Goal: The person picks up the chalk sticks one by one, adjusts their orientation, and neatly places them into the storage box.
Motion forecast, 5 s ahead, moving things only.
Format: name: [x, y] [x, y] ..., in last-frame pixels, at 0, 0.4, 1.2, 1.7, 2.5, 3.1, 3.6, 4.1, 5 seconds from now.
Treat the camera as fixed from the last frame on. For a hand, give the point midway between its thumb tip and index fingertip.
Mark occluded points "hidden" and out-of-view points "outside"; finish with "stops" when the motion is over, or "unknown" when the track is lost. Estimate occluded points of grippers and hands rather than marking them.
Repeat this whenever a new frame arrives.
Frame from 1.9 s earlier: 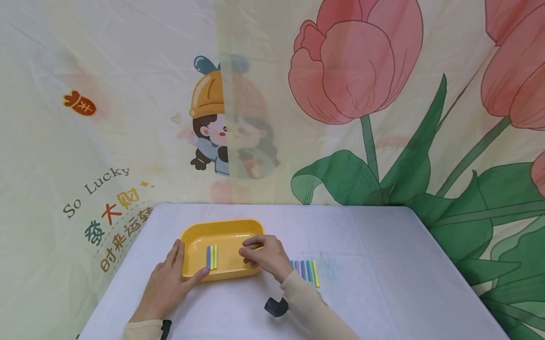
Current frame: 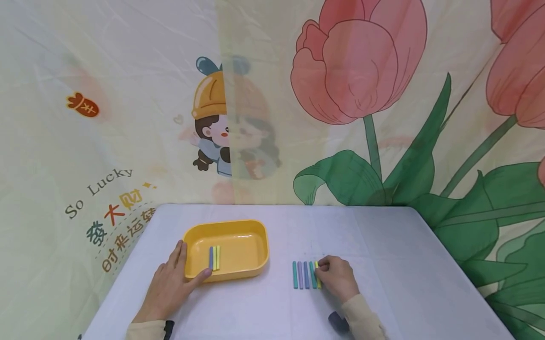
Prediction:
yellow chalk stick: [318, 275] [319, 274] [320, 272] [309, 264] [280, 238] [252, 233] [238, 237] [228, 247] [222, 257]
right hand: [317, 271] [318, 269] [318, 268] [307, 259] [277, 233] [250, 228] [235, 234] [224, 244] [220, 252]

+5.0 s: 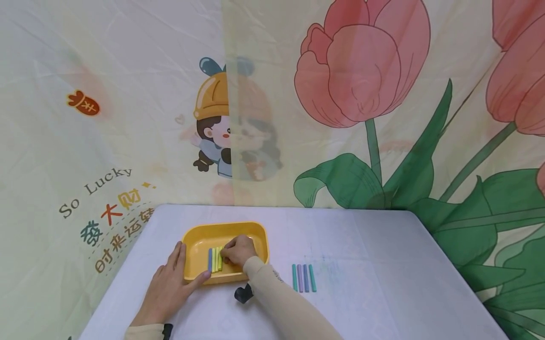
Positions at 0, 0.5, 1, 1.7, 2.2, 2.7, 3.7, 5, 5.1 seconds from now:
teal green chalk stick: [313, 278] [313, 278] [313, 278] [313, 278] [313, 278] [313, 278] [312, 277] [304, 262] [301, 260]
right hand: [219, 254] [220, 252] [230, 248] [252, 247] [282, 252] [311, 261] [311, 274] [300, 258] [297, 256]

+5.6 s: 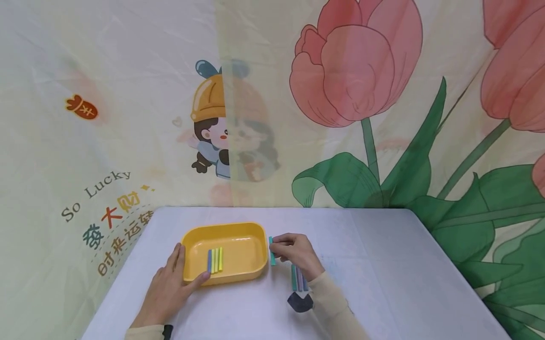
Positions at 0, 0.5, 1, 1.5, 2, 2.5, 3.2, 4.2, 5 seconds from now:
teal green chalk stick: [272, 250] [248, 246] [232, 244] [228, 249] [225, 257] stops
right hand: [268, 245] [243, 241] [228, 239] [224, 245] [221, 254] [222, 254] [221, 250] [251, 254] [302, 256]

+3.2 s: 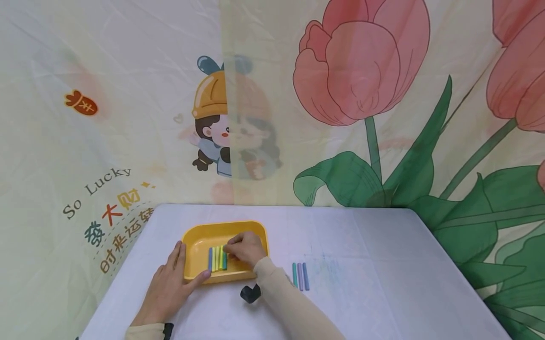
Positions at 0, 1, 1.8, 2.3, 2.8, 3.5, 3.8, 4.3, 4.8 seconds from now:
blue chalk stick: [306, 277] [306, 277] [306, 277] [307, 278] [307, 278] [306, 277] [306, 276] [304, 273] [299, 266]
right hand: [223, 248] [253, 254] [304, 255] [305, 270] [304, 271] [302, 270] [303, 269] [301, 265] [296, 258]

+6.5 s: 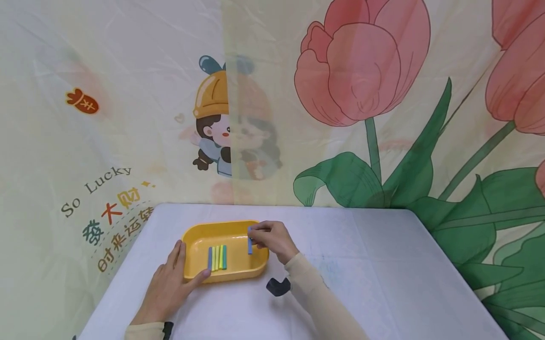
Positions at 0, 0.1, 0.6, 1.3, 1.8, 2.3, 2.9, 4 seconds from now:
blue chalk stick: [250, 241] [246, 240] [236, 244] [229, 250] [229, 256] stops
right hand: [246, 233] [242, 232] [232, 235] [226, 244] [225, 251] [225, 251] [220, 248] [259, 254]

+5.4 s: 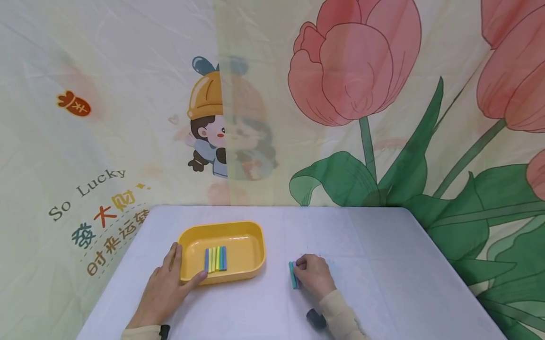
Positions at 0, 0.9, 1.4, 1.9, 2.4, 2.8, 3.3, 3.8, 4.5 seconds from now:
purple chalk stick: [295, 275] [296, 272] [297, 270] [294, 265] [292, 257] [284, 256] [274, 256] [262, 256] [246, 245]
right hand: [294, 269] [293, 266] [293, 263] [291, 259] [288, 253] [281, 251] [270, 250] [259, 249] [241, 239]

